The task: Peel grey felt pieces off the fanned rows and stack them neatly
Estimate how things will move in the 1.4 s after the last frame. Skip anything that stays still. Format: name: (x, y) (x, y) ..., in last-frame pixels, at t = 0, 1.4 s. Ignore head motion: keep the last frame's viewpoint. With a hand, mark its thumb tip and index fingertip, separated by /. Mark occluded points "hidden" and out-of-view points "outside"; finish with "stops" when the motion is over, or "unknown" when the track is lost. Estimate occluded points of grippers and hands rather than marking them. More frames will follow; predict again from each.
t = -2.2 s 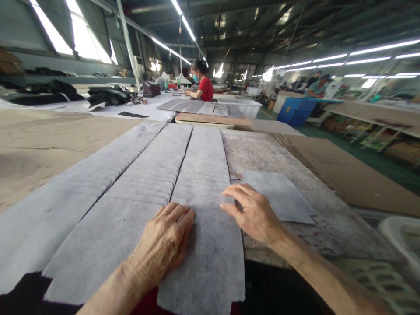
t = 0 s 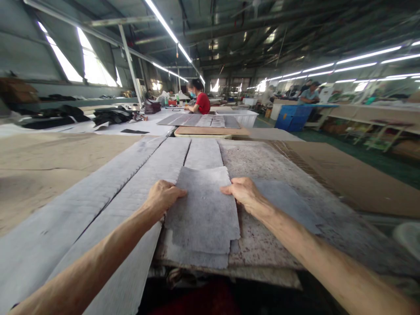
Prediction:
bunch of grey felt pieces: (203, 208) (199, 216)
left hand: (183, 190)/(178, 196) (177, 186)/(167, 182)
right hand: (220, 183)/(228, 192) (221, 188)/(231, 180)

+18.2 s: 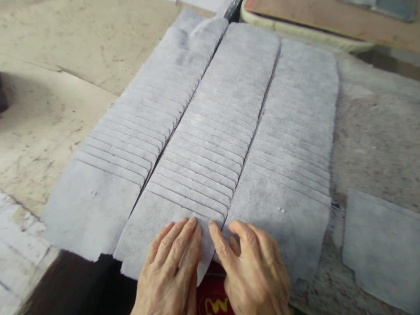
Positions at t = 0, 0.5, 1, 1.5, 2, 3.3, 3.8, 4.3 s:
bunch of grey felt pieces: (164, 232) (164, 232) (164, 232) (164, 232) (164, 230) (181, 207) (193, 214) (191, 195)
left hand: (186, 261)/(200, 235) (187, 257)/(200, 234) (185, 256)/(200, 233) (187, 253)/(200, 232) (184, 252)/(199, 233) unknown
right hand: (227, 242)/(213, 224) (229, 229)/(214, 213) (227, 225)/(213, 211) (231, 218)/(217, 204) (226, 194)/(220, 189) unknown

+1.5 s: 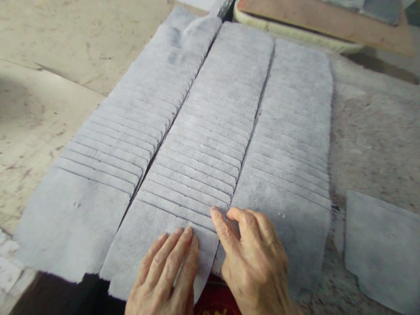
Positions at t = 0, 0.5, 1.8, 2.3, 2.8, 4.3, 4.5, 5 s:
bunch of grey felt pieces: (154, 241) (159, 239) (177, 211) (190, 218) (188, 198) (185, 185) (182, 181) (181, 170)
right hand: (230, 228)/(214, 212) (224, 202)/(218, 195) unknown

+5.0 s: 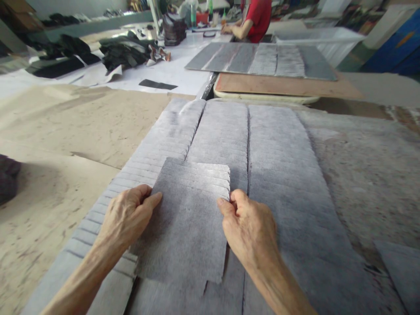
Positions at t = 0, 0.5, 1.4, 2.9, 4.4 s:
bunch of grey felt pieces: (187, 219) (189, 214) (196, 205) (203, 226) (202, 225)
left hand: (160, 193)/(151, 208) (161, 191)/(153, 201) (154, 193)/(150, 200) (172, 196)/(162, 208) (165, 199)/(156, 214)
right hand: (225, 202)/(226, 210) (222, 199)/(226, 206) (219, 200)/(223, 205) (239, 207)/(242, 217) (234, 198)/(235, 205)

